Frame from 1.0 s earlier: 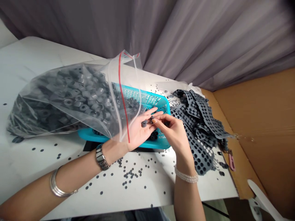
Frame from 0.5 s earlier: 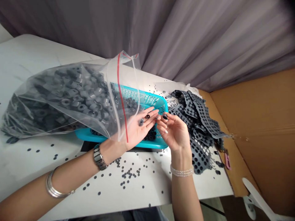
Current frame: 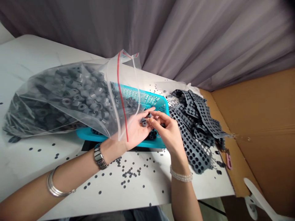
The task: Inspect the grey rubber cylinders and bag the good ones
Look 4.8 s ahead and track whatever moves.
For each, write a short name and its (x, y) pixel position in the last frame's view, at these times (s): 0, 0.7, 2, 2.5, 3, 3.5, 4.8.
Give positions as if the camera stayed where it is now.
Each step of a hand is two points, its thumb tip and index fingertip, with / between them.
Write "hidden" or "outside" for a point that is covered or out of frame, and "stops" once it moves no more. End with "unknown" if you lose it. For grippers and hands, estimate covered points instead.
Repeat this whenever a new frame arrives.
small bunch of grey rubber cylinders: (144, 122) (143, 122) (141, 117) (144, 119) (146, 121) hidden hidden
left hand: (150, 111)/(155, 106) (145, 107)/(155, 106) (144, 108)/(155, 106) (148, 109)/(157, 106) (144, 109)/(156, 108) (143, 108)/(155, 108) (164, 140)/(165, 147)
right hand: (150, 119)/(149, 113) (175, 110)/(166, 119) (169, 115)/(165, 120) (147, 119)/(146, 115) (149, 122)/(146, 117) (163, 93)/(162, 91) unknown

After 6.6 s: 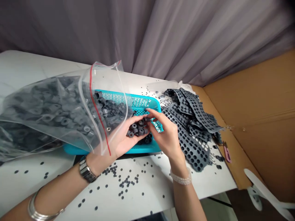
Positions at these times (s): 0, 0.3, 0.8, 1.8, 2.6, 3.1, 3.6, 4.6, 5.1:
grey rubber cylinder: hidden (148, 119) (158, 116) hidden hidden hidden hidden hidden hidden
left hand: (143, 117)/(143, 113) (143, 120)/(144, 115) (141, 117)/(140, 114) (144, 117)/(145, 115) (137, 116)/(142, 110) (134, 115)/(142, 109) (136, 116)/(143, 110) (136, 115)/(142, 111) (139, 118)/(139, 117)
right hand: (152, 122)/(145, 108) (151, 123)/(150, 106) (159, 115)/(158, 110) (152, 117)/(150, 115) (164, 113)/(160, 117) (142, 126)/(142, 120) (143, 125)/(142, 121) (154, 117)/(152, 114) (150, 127)/(143, 118)

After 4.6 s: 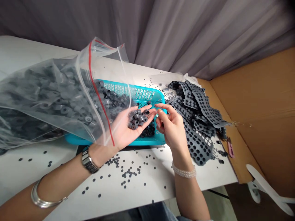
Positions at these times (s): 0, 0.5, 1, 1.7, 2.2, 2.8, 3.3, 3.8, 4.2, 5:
grey rubber cylinder: hidden hidden hidden hidden hidden hidden (144, 113) (159, 106) (160, 109) hidden
left hand: (139, 107)/(145, 104) (142, 110)/(143, 109) (139, 106)/(149, 102) (132, 100)/(142, 91) (135, 103)/(144, 97) (134, 103)/(143, 97) (137, 104)/(142, 96) (136, 102)/(146, 99) (136, 103)/(146, 99) (136, 103)/(143, 98)
right hand: (158, 109)/(156, 106) (153, 120)/(146, 110) (177, 105)/(168, 113) (144, 119)/(144, 117) (176, 107)/(173, 107) (175, 70)/(158, 61) (148, 112)/(145, 110) (157, 108)/(158, 101) (162, 112)/(159, 103) (150, 113)/(152, 105)

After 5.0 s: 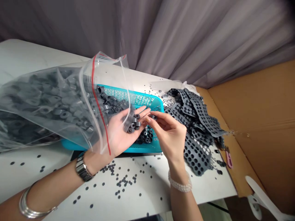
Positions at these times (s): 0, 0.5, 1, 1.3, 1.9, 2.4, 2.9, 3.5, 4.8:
left hand: (135, 110)/(142, 104) (133, 110)/(142, 106) (135, 112)/(141, 106) (136, 111)/(143, 105) (134, 110)/(143, 105) (135, 109)/(144, 105) (136, 110)/(146, 106) (138, 110)/(147, 106) (129, 106)/(138, 101)
right hand: (148, 120)/(150, 112) (156, 115)/(154, 110) (168, 114)/(172, 101) (144, 125)/(139, 118) (154, 117)/(154, 112) (161, 113)/(153, 114) (164, 112)/(157, 116) (146, 119)/(143, 116) (138, 125)/(138, 124)

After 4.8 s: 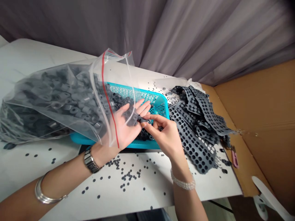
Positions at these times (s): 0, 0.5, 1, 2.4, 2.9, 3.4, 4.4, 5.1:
left hand: (134, 103)/(143, 98) (134, 103)/(145, 98) (134, 102)/(144, 96) (136, 103)/(148, 99) (137, 108)/(148, 105) (138, 107)/(149, 102) stops
right hand: (143, 122)/(143, 120) (152, 119)/(150, 119) (150, 114)/(146, 112) (159, 117)/(162, 119) (175, 92)/(171, 89) (163, 89)/(155, 82) (158, 114)/(160, 108) (158, 113)/(158, 104)

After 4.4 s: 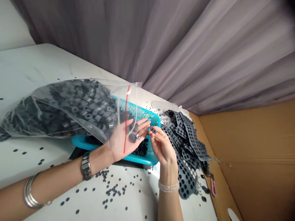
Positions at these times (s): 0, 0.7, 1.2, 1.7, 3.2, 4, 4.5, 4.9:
grey rubber cylinder: (154, 131) (153, 129) (153, 129) (165, 133) hidden hidden hidden hidden
grey rubber cylinder: hidden hidden hidden hidden hidden (149, 130) (157, 130) (149, 131)
right hand: (153, 131)/(155, 127) (153, 131)/(154, 123) (154, 132)/(154, 126) (168, 127)/(165, 134) (156, 129)/(154, 136) (149, 132)/(147, 131) (161, 129)/(154, 134) (147, 132)/(148, 128)

